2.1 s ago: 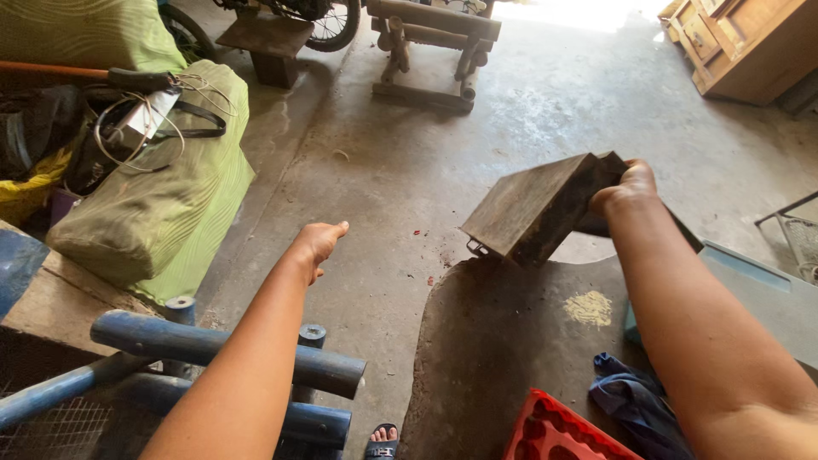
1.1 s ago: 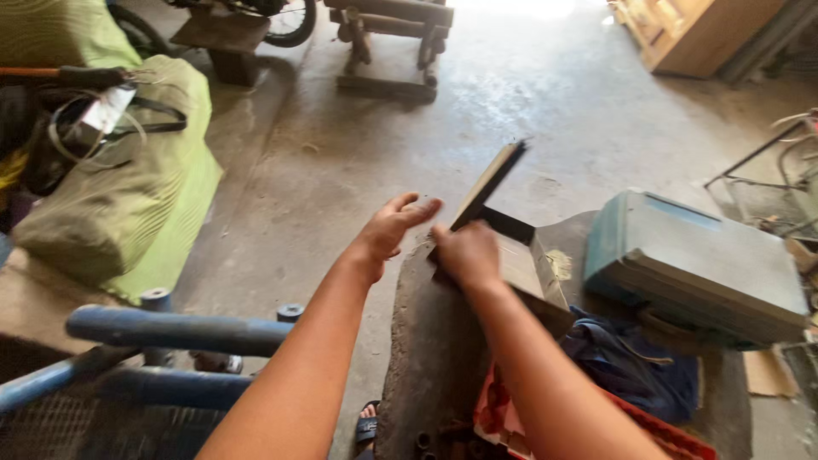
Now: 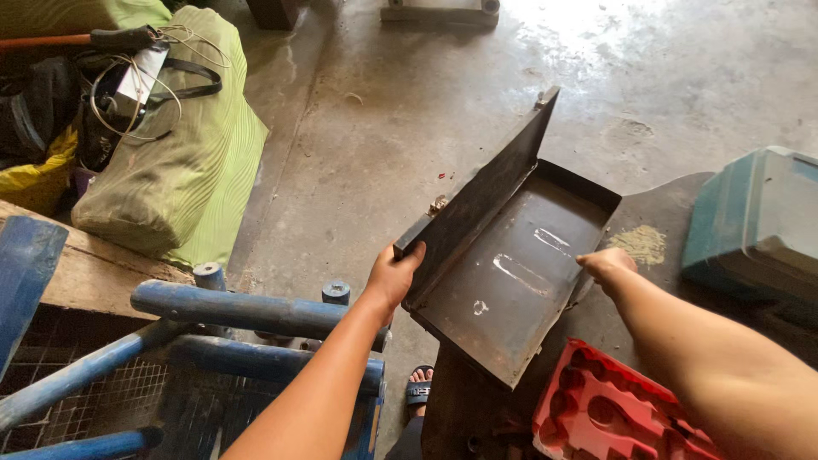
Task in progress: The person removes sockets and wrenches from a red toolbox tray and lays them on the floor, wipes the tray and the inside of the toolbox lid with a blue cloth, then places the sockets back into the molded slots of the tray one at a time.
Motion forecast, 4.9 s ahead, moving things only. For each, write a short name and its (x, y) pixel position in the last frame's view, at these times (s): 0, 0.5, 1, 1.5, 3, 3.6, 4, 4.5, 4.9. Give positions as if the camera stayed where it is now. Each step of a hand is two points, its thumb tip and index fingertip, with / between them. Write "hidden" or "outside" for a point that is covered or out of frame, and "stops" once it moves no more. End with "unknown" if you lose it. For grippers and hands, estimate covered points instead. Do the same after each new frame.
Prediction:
black metal toolbox: (505, 256) (525, 259) (544, 265) (537, 261) (546, 255) stops
red molded socket tray: (626, 422) (626, 422) (626, 422) (666, 435) (793, 441) (582, 295) (556, 288) (549, 287) (544, 286)
left hand: (422, 244)/(422, 243) (427, 232)/(425, 217) (441, 232)/(440, 233) (447, 232)/(424, 243) (555, 357)/(553, 363) (441, 313)/(442, 315) (445, 328)/(440, 324) (446, 339)/(434, 327) (448, 332)/(438, 334)
right hand: (574, 258)/(596, 263) (600, 288)/(602, 293) (600, 323)/(605, 334) outside outside (659, 290)/(648, 292) (631, 287)/(624, 291) (619, 291)/(619, 296) (630, 290)/(620, 302)

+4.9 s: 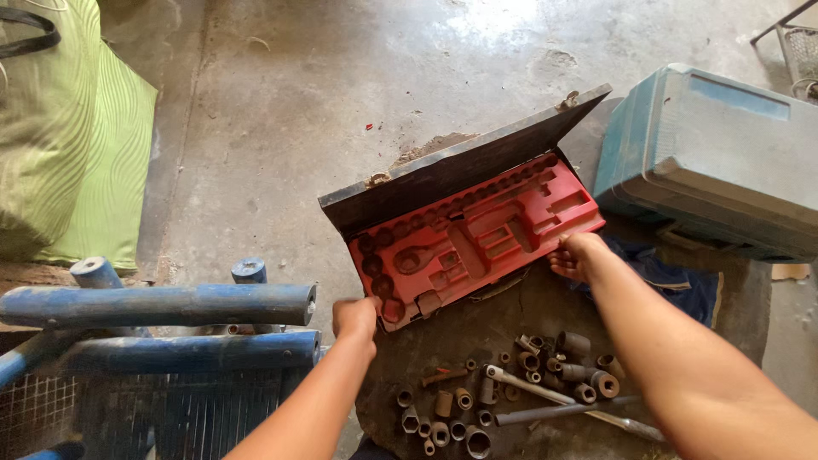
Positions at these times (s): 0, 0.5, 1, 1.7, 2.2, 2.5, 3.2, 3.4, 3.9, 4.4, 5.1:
black metal toolbox: (463, 204) (466, 205) (471, 206) (474, 216) (489, 217) stops
red molded socket tray: (473, 239) (475, 236) (479, 237) (472, 249) (490, 254) stops
left hand: (378, 298)/(370, 301) (361, 286)/(386, 287) (372, 284)/(371, 301) (353, 242)/(375, 258) (494, 238)/(521, 231) (519, 320)/(521, 319) (520, 351)/(525, 328) (507, 381)/(568, 350) (442, 395)/(463, 342) (419, 441)/(478, 370) outside/(403, 389)
right hand: (561, 234)/(553, 246) (564, 236)/(561, 244) (563, 242)/(560, 255) (557, 275)/(553, 288) (549, 265)/(502, 269) (595, 299)/(549, 245) (532, 415)/(507, 356) (592, 363)/(551, 333) (477, 448)/(439, 422) (592, 339)/(600, 310) (570, 336)/(577, 335)

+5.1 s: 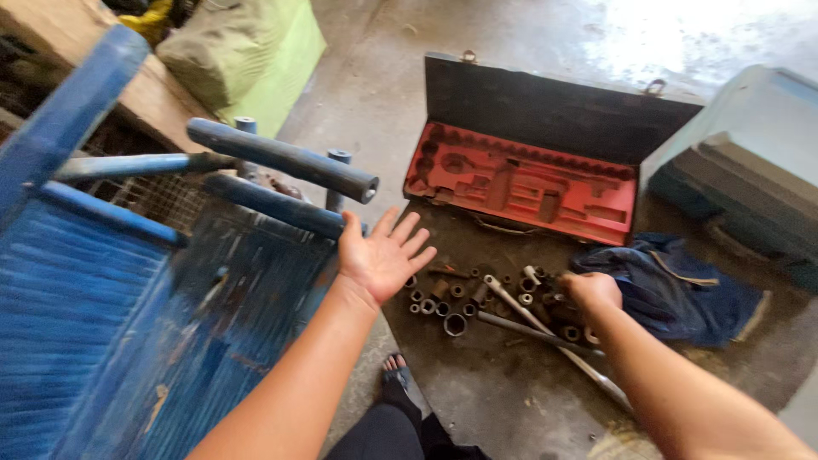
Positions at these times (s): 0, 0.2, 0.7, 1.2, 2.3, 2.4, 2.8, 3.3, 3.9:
black metal toolbox: (534, 151) (534, 151) (534, 151) (534, 151) (505, 151) stops
red molded socket tray: (524, 183) (524, 183) (524, 183) (524, 183) (497, 178) stops
dark steel socket: (569, 282) (527, 242) (423, 170) (392, 147) (399, 153) (401, 153) (402, 154) (404, 139) (416, 133)
left hand: (344, 210)/(400, 207) (342, 195)/(399, 193) (342, 168)/(381, 183) (376, 158)/(400, 187) (408, 196)/(408, 167) (406, 199)/(411, 175) (408, 192)/(411, 178) (419, 167)/(410, 160) (417, 159)/(419, 141)
right hand: (562, 281)/(571, 288) (535, 245)/(533, 246) (430, 207)/(448, 204) (415, 198)/(424, 180) (455, 230)/(464, 191) (456, 229)/(464, 190) (454, 227)/(463, 190) (454, 226)/(462, 189) (458, 218)/(467, 180)

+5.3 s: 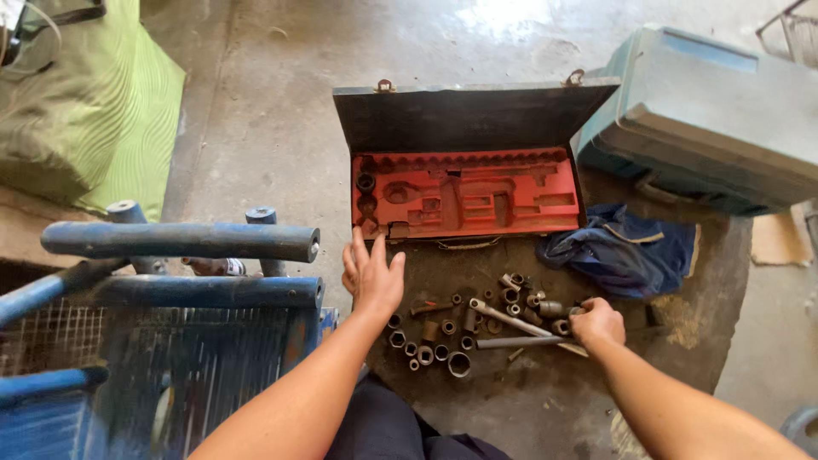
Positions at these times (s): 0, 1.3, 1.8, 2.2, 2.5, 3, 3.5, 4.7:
large rusty socket: (578, 314) (353, 219) (359, 221) (360, 221) (362, 230) (360, 228) (355, 225) (364, 228)
left hand: (402, 259)/(381, 236) (356, 233)/(352, 208) (354, 233)/(357, 209) (357, 227)/(358, 203) (351, 218)/(335, 210) (359, 216)/(338, 219) (361, 217)/(339, 226) (368, 228)/(358, 240)
right hand: (574, 313)/(586, 304) (437, 238)/(432, 239) (438, 238)/(433, 240) (436, 238)/(431, 239) (428, 242)/(430, 238) (418, 252)/(426, 232) (408, 260)/(417, 234) (585, 271)/(612, 245)

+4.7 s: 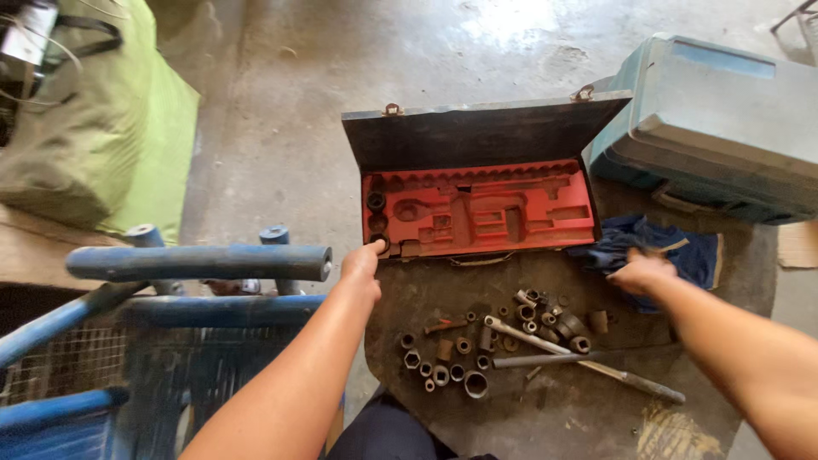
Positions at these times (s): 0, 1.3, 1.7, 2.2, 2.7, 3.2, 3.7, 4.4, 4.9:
wide steel socket: (476, 383) (489, 367) (457, 300) (385, 210) (376, 219) (367, 214) stops
left hand: (381, 239)/(372, 251) (358, 288)/(381, 289) (319, 254)/(352, 257) (334, 193)/(360, 212) (351, 183)/(382, 197) (340, 194)/(360, 212) (336, 244)/(368, 261) (325, 307)/(378, 302) (331, 326)/(389, 308)
right hand: (606, 278)/(635, 250) (495, 398)/(489, 364) (446, 319)/(453, 298) (373, 223)/(382, 202) (381, 230)/(384, 209) (427, 237)/(424, 229) (468, 288)/(468, 278) (561, 324)/(561, 312) (561, 312)/(569, 307)

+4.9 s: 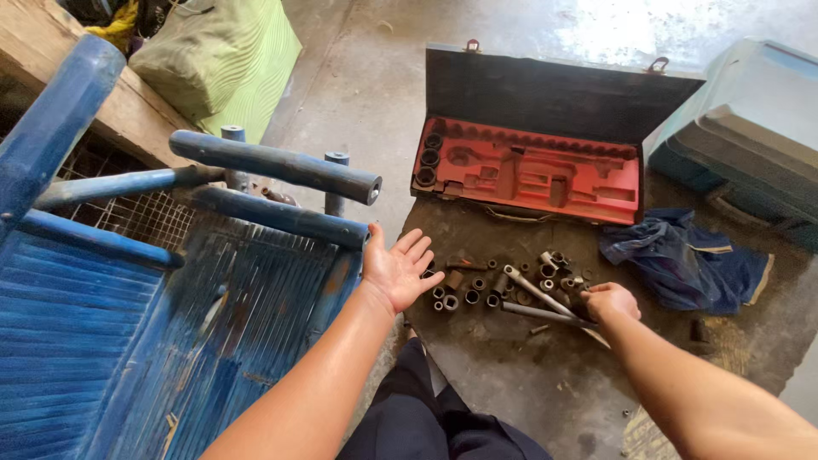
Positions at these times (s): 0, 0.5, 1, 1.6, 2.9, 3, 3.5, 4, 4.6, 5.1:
gray steel socket: (584, 302) (544, 233) (477, 194) (447, 133) (429, 123) stops
brownish steel socket: (611, 306) (611, 306) (611, 306) (611, 306) (611, 306) (611, 306) (606, 293) (595, 278) (499, 158) (464, 139)
left hand: (369, 222)/(420, 230) (414, 195)/(463, 209) (419, 159)/(465, 184) (384, 116)/(425, 145) (423, 132)/(453, 168) (435, 135)/(462, 171) (419, 166)/(454, 193) (396, 187)/(440, 204) (369, 148)/(414, 165) (377, 135)/(418, 155)
right hand: (584, 295)/(594, 294) (561, 237)/(545, 239) (491, 190)/(483, 188) (438, 143)/(452, 130) (506, 189)/(511, 182) (538, 210)/(542, 205) (597, 306)/(604, 292) (588, 280)/(596, 279) (484, 158)/(500, 155) (455, 146)/(469, 137)

